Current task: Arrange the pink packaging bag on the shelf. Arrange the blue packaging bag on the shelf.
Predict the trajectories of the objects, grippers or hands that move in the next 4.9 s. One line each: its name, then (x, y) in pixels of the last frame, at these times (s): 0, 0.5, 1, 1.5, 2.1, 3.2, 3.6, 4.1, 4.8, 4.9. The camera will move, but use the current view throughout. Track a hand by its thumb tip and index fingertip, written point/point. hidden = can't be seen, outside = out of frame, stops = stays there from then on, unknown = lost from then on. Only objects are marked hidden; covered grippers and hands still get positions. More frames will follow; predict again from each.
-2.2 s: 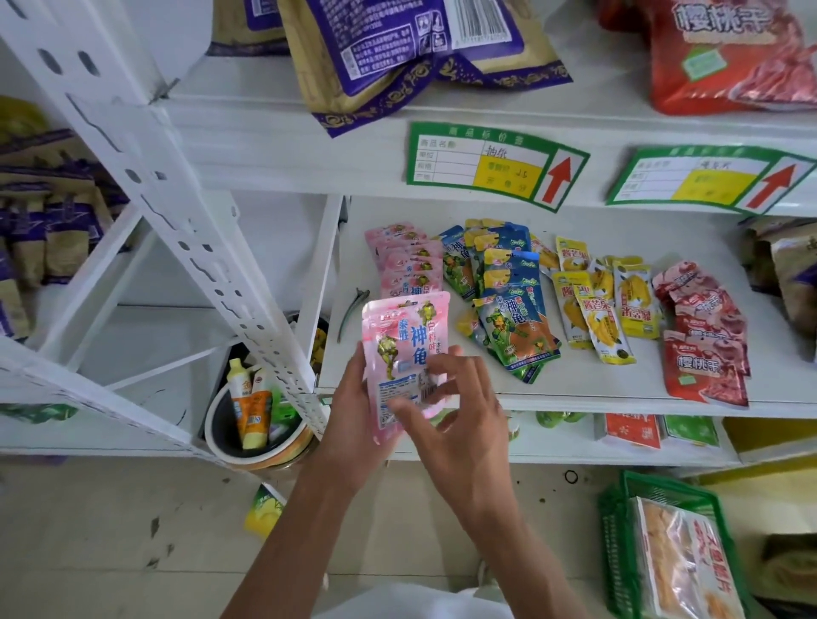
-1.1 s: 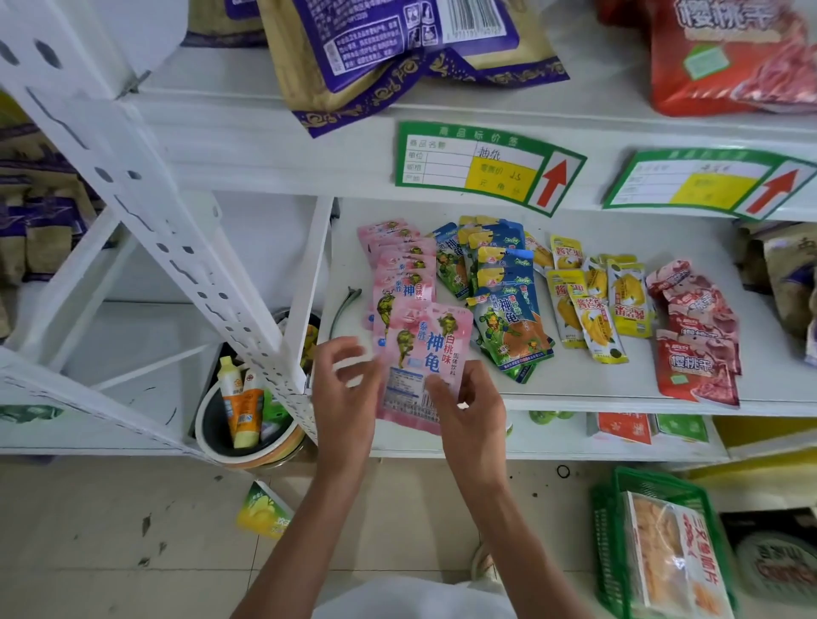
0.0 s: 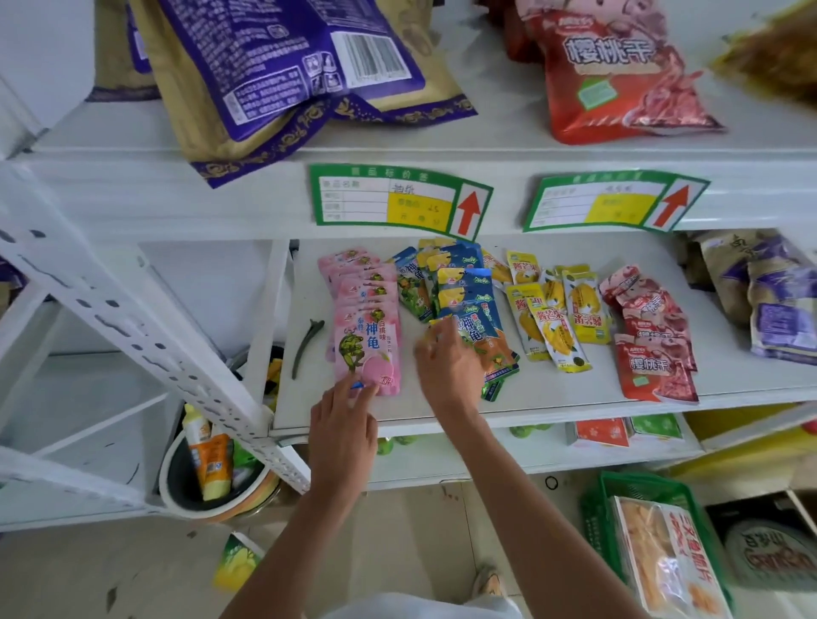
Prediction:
blue snack pouch: (481, 340) (493, 340) (527, 365) (546, 461) outside outside outside hidden hidden hidden
left hand: (364, 417)/(373, 387) (439, 390)/(438, 377) (516, 353)/(513, 362) (532, 457)/(522, 449) outside outside outside (678, 603)/(679, 606) (798, 584)/(793, 576) (798, 575)/(789, 556)
right hand: (423, 340)/(438, 332) (514, 332)/(518, 335) (548, 350)/(537, 355) (574, 469)/(562, 456) outside outside outside outside outside outside

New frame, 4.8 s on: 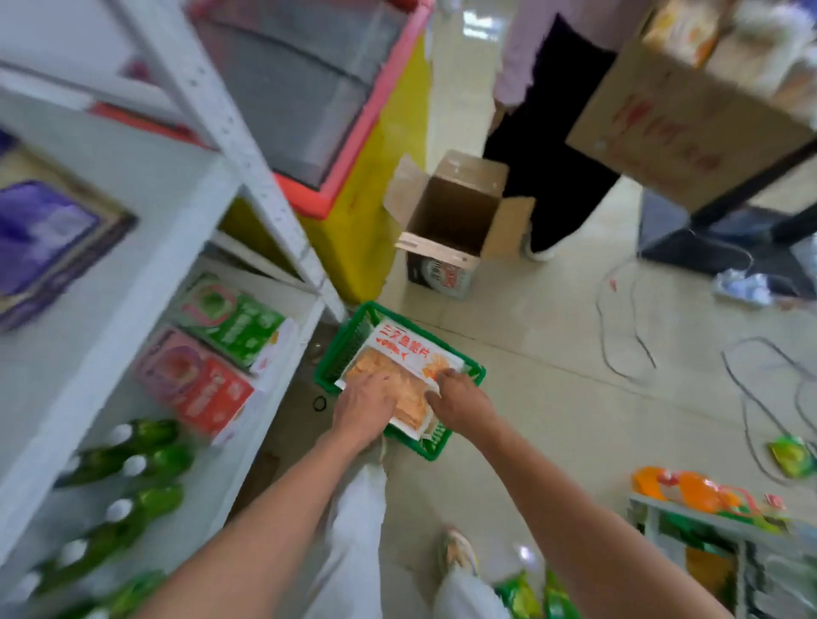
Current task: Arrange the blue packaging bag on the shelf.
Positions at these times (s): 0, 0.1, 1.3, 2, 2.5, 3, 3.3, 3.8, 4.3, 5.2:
left hand: (391, 390)/(392, 376) (367, 412)/(361, 390) outside outside outside outside unknown
right hand: (428, 390)/(437, 383) (405, 404)/(415, 390) outside outside outside outside unknown

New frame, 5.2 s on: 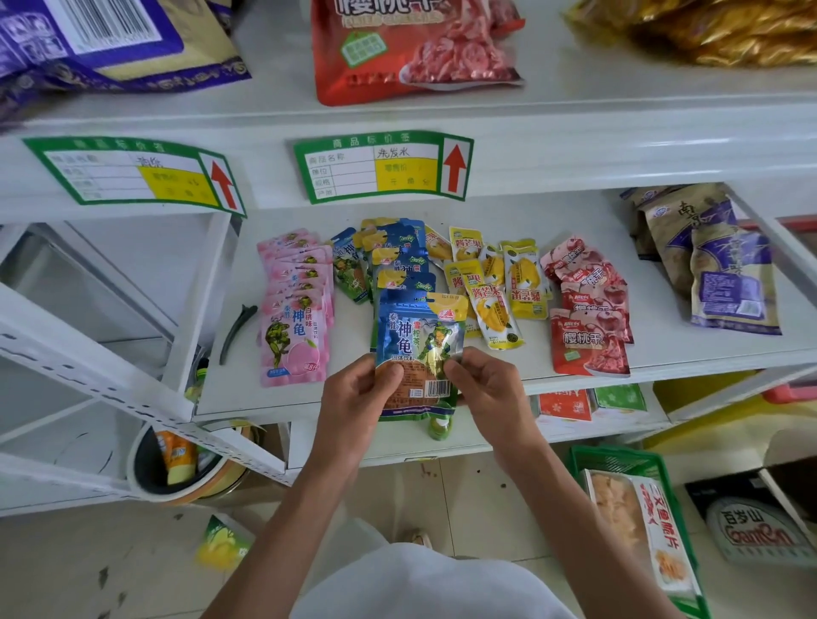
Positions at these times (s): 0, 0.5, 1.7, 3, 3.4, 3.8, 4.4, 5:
blue snack pouch: (403, 281) (403, 281) (398, 273) (382, 432) (440, 445) (482, 476) (448, 434) (431, 406)
left hand: (397, 366)/(399, 377) (420, 368)/(420, 365) (407, 375)/(387, 344) (385, 407)/(384, 427) (408, 408)/(404, 434) (434, 397)/(432, 440) (404, 369)/(400, 394) (392, 368)/(414, 373)
right hand: (448, 359)/(448, 380) (441, 361)/(419, 359) (422, 265)/(427, 268) (441, 408)/(437, 421) (465, 412)/(463, 431) (485, 382)/(497, 424) (472, 357)/(465, 386) (458, 362)/(483, 334)

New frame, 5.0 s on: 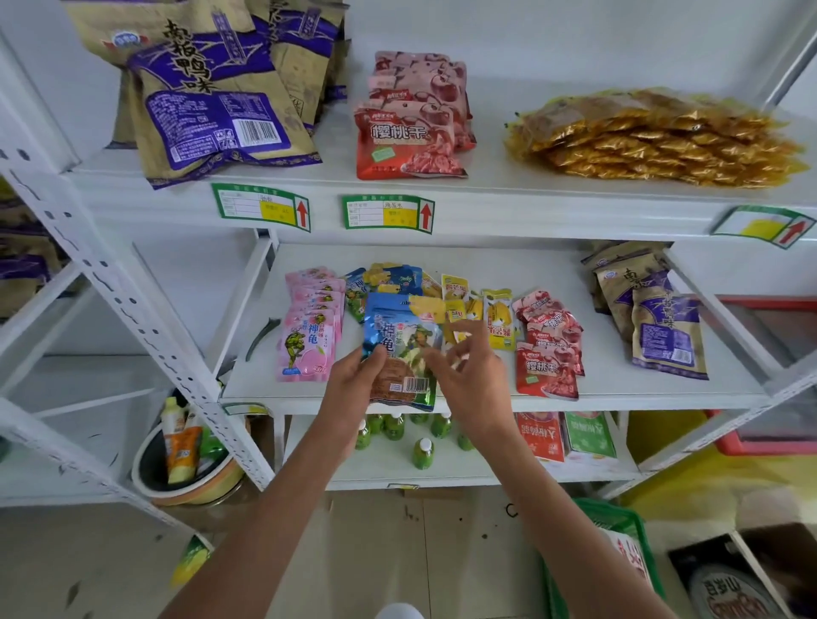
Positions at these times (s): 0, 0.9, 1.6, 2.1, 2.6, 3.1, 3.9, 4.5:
blue snack pouch: (403, 351) (382, 373) (396, 349) (398, 344) (392, 344) (392, 344) (392, 344) hidden
blue snack pouch: (398, 297) (398, 297) (398, 297) (398, 297) (410, 294) (426, 313) (371, 455) (402, 452)
left hand: (383, 348)/(398, 356) (379, 387)/(384, 381) (389, 361)/(385, 363) (403, 377)/(384, 353) (399, 379)/(382, 358) (383, 353)/(380, 344) (378, 426)/(371, 431) (382, 420)/(350, 407)
right hand: (429, 346)/(448, 331) (407, 390)/(390, 393) (404, 371)/(425, 374) (416, 298)/(431, 306) (422, 277)/(420, 283) (449, 289)/(450, 292) (395, 428)/(391, 452) (435, 427)/(430, 460)

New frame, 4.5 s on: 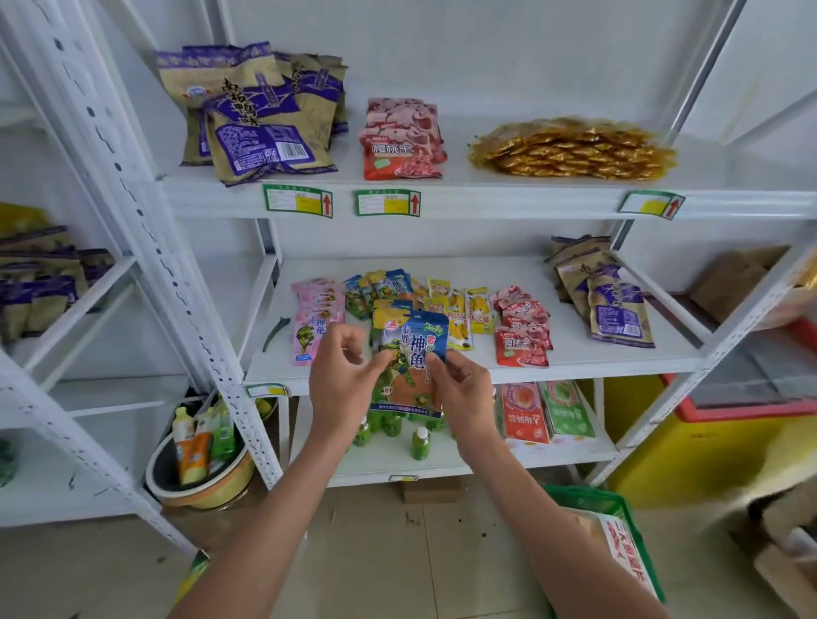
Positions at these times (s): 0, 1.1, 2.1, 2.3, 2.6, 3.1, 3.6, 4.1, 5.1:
blue snack pouch: (408, 362) (404, 338) (402, 337) (397, 325) (392, 323) stops
blue snack pouch: (394, 283) (394, 283) (394, 283) (394, 283) (394, 283) (398, 283) (420, 290) (361, 378) (367, 380)
left hand: (391, 350)/(367, 343) (389, 334)/(373, 334) (393, 348)/(378, 342) (401, 360)/(385, 337) (401, 365)/(387, 339) (400, 366)/(385, 341) (391, 331)/(373, 325) (348, 365)/(352, 364) (356, 372)/(365, 375)
right hand: (431, 354)/(429, 377) (433, 342)/(428, 349) (420, 357)/(422, 368) (413, 347)/(417, 356) (413, 300)/(424, 303) (405, 275)/(408, 277) (429, 291)/(429, 293) (389, 361)/(392, 384) (391, 377)/(400, 363)

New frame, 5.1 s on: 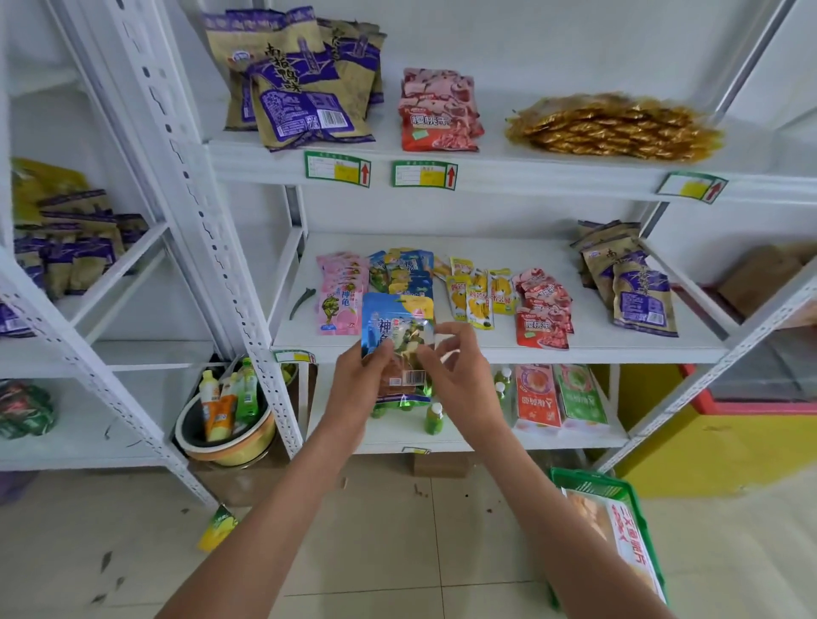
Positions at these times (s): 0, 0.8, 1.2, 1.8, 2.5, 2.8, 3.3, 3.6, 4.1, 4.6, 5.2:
blue snack pouch: (397, 346) (423, 332) (417, 323) (433, 311) (435, 333) (438, 353) (420, 305) (413, 302) (412, 298) (412, 298) hidden
blue snack pouch: (407, 260) (407, 260) (407, 260) (407, 260) (407, 260) (407, 260) (407, 260) (407, 260) (404, 260) (433, 228) (451, 323)
left hand: (388, 338)/(396, 341) (395, 326)/(400, 336) (385, 318)/(390, 325) (406, 313)/(393, 311) (410, 329)/(408, 340) (413, 355)/(411, 368) (415, 334)/(398, 325) (405, 335)/(392, 324) (406, 339)/(406, 325) (410, 340)/(407, 324) (428, 316)/(428, 328)
right hand: (421, 343)/(430, 331) (442, 343)/(441, 356) (439, 336)/(437, 344) (450, 320)/(444, 324) (451, 349)/(452, 370) (449, 366)/(454, 386) (429, 322)/(438, 335) (426, 320)/(440, 323) (414, 261)/(423, 267) (455, 225)/(453, 224) (470, 313)/(477, 318)

